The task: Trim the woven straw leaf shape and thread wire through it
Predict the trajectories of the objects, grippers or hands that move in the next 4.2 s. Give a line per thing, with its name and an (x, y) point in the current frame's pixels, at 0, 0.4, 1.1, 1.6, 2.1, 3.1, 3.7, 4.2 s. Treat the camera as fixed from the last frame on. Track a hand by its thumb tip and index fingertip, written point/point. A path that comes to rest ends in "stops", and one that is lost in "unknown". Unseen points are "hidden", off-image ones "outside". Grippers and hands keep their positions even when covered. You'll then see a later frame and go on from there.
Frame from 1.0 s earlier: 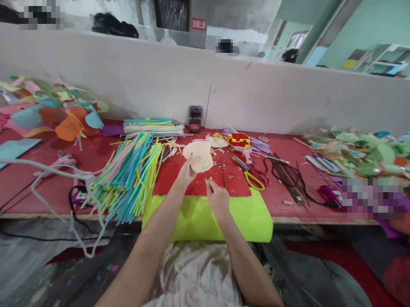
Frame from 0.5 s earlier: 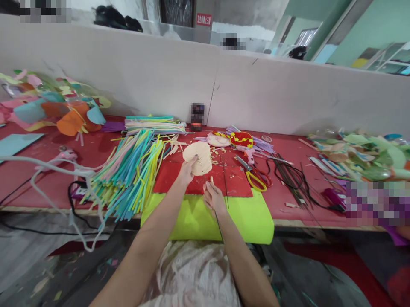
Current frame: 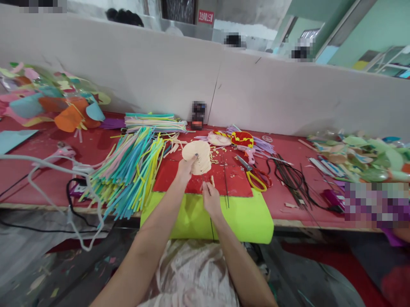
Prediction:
woven straw leaf shape: (197, 157) (195, 156) (194, 157) (194, 158) (193, 157) (202, 143) (200, 152) (201, 155)
thin dark wire: (211, 217) (211, 216) (209, 217) (209, 218) (208, 217) (228, 187) (252, 199) (239, 211)
left hand: (197, 156)/(195, 153) (196, 156)/(193, 154) (196, 157)/(193, 155) (195, 157)/(193, 155) (194, 158)/(193, 155) (201, 143)/(197, 138) (199, 155)/(195, 148) (202, 159)/(197, 151)
right hand: (204, 183)/(203, 192) (202, 181)/(201, 190) (201, 181)/(200, 190) (201, 181)/(199, 190) (200, 181)/(198, 190) (221, 178)/(219, 177) (228, 180)/(225, 178) (225, 185)/(226, 191)

